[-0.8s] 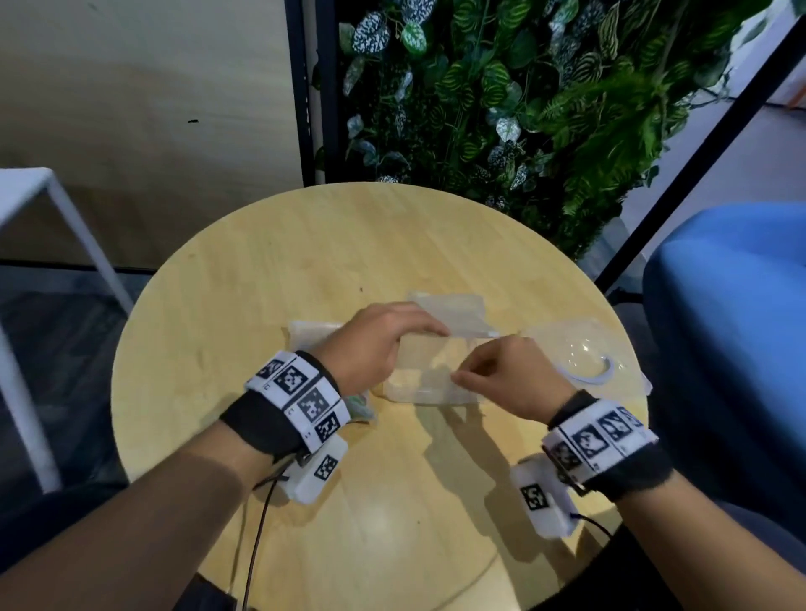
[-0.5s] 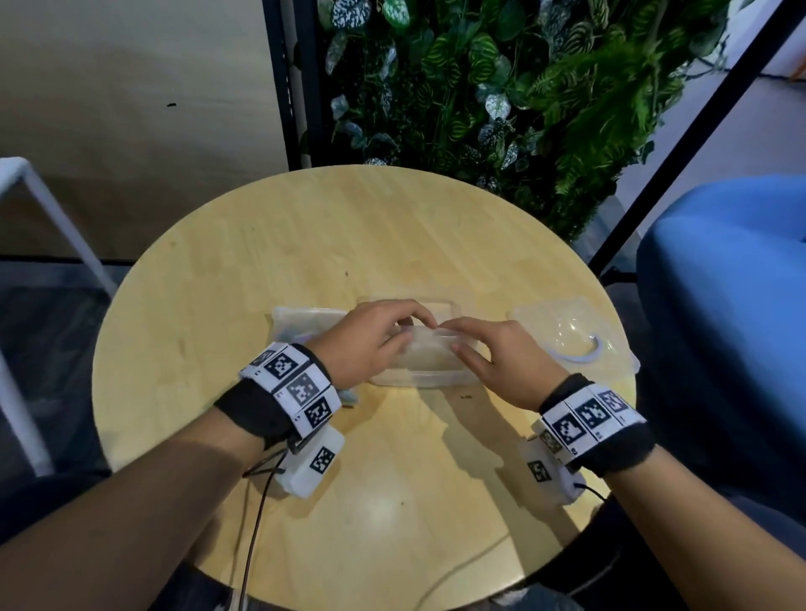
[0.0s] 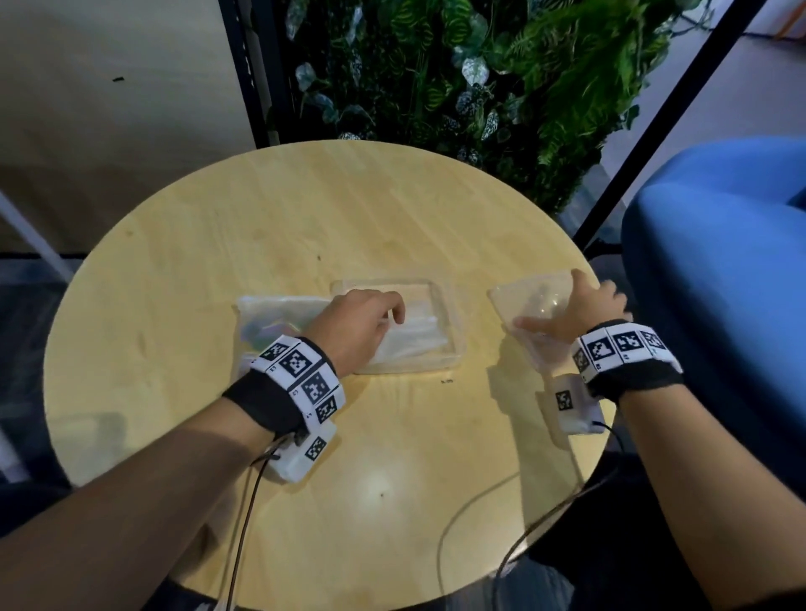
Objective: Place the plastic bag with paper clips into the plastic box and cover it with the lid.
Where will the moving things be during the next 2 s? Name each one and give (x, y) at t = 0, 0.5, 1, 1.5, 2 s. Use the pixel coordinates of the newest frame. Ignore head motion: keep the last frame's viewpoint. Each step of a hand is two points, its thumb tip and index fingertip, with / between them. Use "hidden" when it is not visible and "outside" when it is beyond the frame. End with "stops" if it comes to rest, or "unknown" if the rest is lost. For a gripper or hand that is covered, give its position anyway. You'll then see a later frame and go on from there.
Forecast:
translucent plastic bag: (403, 339) (396, 338) (387, 343) hidden hidden
clear plastic lid with blue handle: (542, 312) (543, 290) (385, 298) (398, 313) (407, 321)
left hand: (383, 320)/(399, 318) (380, 324)/(393, 312) (333, 300)/(328, 276) (357, 321)/(344, 302) (355, 330)/(351, 298)
right hand: (514, 319)/(571, 278) (560, 265)/(586, 259) (425, 276)/(441, 259) (454, 295)/(451, 279) (457, 311)/(467, 319)

